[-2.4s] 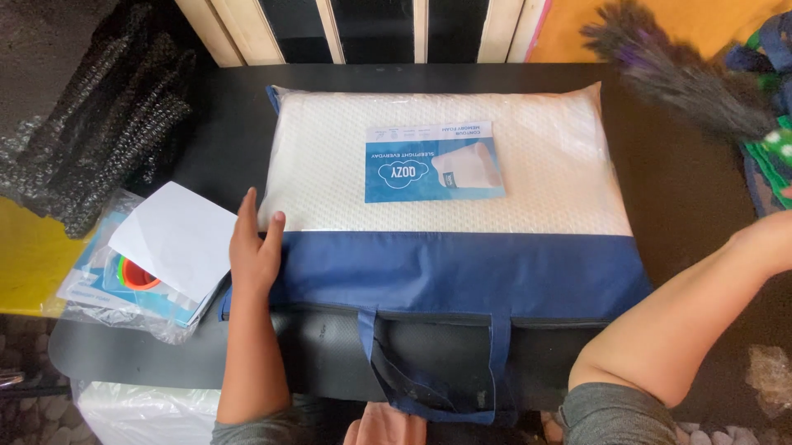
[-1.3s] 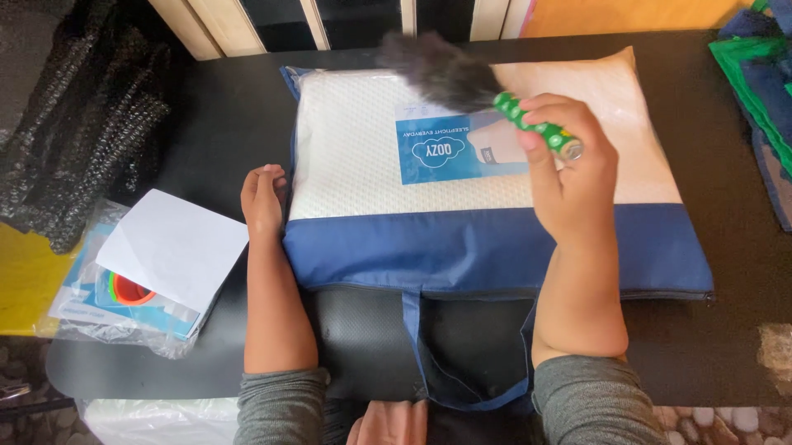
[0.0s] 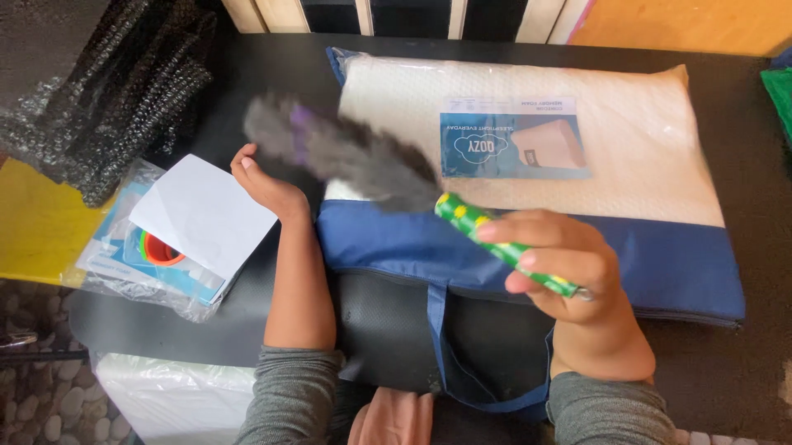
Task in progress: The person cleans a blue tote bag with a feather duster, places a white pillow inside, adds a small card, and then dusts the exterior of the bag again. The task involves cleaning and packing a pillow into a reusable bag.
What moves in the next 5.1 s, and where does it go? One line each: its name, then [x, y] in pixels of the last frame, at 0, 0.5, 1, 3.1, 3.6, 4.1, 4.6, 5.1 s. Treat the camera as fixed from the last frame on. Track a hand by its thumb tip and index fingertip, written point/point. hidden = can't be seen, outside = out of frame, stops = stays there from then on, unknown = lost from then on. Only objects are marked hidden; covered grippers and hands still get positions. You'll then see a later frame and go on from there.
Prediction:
feather duster with green handle: [402, 183] [382, 178] [389, 153] hidden outside outside [581, 322] [493, 323]
left hand: [246, 161]/[256, 150] [241, 163]/[252, 149] [245, 161]/[258, 151] [265, 151]/[278, 147] [265, 148]/[278, 150] [269, 149]/[280, 147] stops
right hand: [509, 281]/[519, 259] [477, 284]/[482, 261] [437, 238]/[439, 223] unknown

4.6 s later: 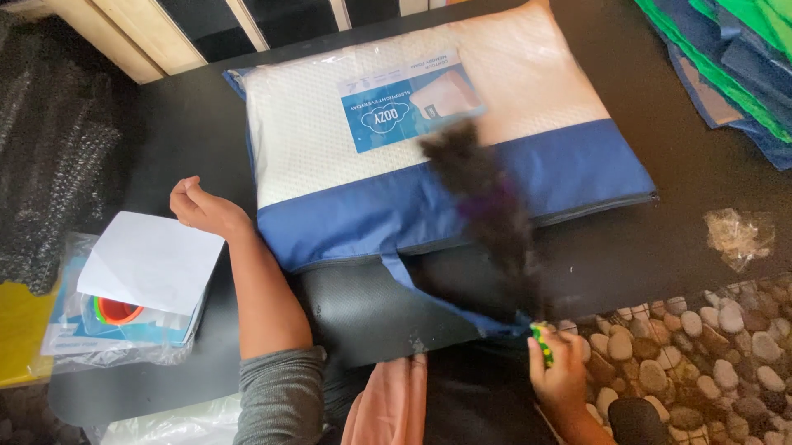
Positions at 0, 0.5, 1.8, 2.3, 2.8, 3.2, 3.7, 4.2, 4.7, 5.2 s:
blue tote bag with white pillow inside: [431, 133] [431, 133] [431, 133] [428, 138] [405, 72] [409, 54] [415, 150] [411, 141] stops
feather duster with green handle: [501, 241] [433, 270] [699, 145] [683, 160] [683, 160] [683, 160] [683, 160] [674, 143] [317, 199] [267, 112]
left hand: [191, 186]/[201, 181] [191, 185]/[201, 180] [202, 206]/[201, 195] [267, 241]/[231, 217] [93, 132]/[41, 100] [241, 154]/[206, 137] [249, 192]/[246, 202] [237, 200]/[249, 204] [243, 198]/[249, 208] [246, 207]/[244, 206]
right hand: [530, 343]/[544, 330] [497, 351]/[504, 338] [683, 231]/[699, 214] [643, 147]/[645, 143] outside [579, 73]/[609, 42] [604, 102]/[611, 129] [699, 232]/[719, 222] [476, 146]/[454, 141] [464, 110]/[446, 94]

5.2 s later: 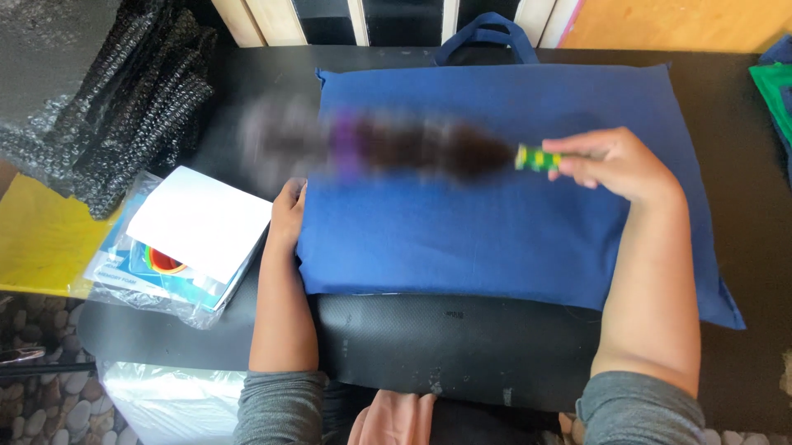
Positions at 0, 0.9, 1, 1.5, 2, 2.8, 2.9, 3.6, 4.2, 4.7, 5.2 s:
feather duster with green handle: [421, 146] [441, 124] [471, 88] [550, 143] [554, 204] [590, 137] [658, 98] [769, 134] [743, 149] [680, 241] outside
left hand: [308, 192]/[305, 189] [295, 183]/[304, 175] [294, 181]/[307, 173] [285, 204]/[303, 182] [285, 201]/[303, 181] [286, 200]/[304, 181] [287, 199]/[305, 181] [289, 195]/[304, 181] [291, 195]/[304, 181] [291, 194]/[304, 182] [291, 192]/[299, 175]
right hand: [561, 165]/[545, 144] [547, 155]/[543, 141] [554, 140]/[555, 126] [680, 186]/[671, 177] [667, 206]/[655, 193] [681, 184]/[674, 174] [706, 164]/[706, 152] outside outside outside outside

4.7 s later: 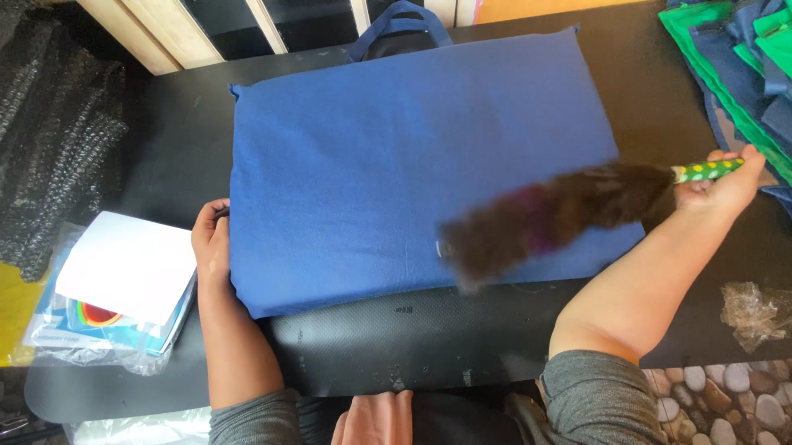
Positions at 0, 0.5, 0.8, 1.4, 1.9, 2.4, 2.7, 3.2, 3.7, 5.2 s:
feather duster with green handle: [594, 200] [696, 47] [341, 64] [426, 40] [493, 54] [385, 73] [479, 50] [226, 190] [249, 264] [657, 165]
left hand: [224, 219]/[235, 203] [224, 216]/[231, 197] [222, 214]/[230, 198] [214, 209]/[218, 198] [194, 212]/[203, 203] [180, 216]/[192, 204] [156, 228]/[173, 200] [135, 245]/[155, 207] [130, 247]/[151, 210] [214, 217]/[226, 206]
right hand: [753, 148]/[740, 162] [736, 128]/[715, 118] [404, 87]/[427, 72] [436, 87]/[448, 80] [470, 74]/[473, 67] [448, 84]/[467, 70] [490, 89]/[507, 77] [282, 228]/[293, 211] [336, 284]/[343, 259] [750, 157]/[742, 157]

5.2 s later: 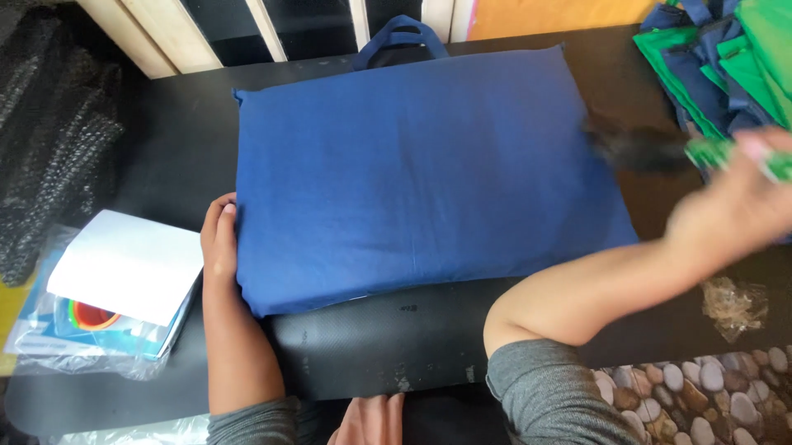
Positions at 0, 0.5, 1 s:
feather duster with green handle: [668, 151] [667, 107] [694, 178]
right hand: [755, 139]/[744, 142] [754, 128]/[760, 118] [773, 243]/[774, 239]

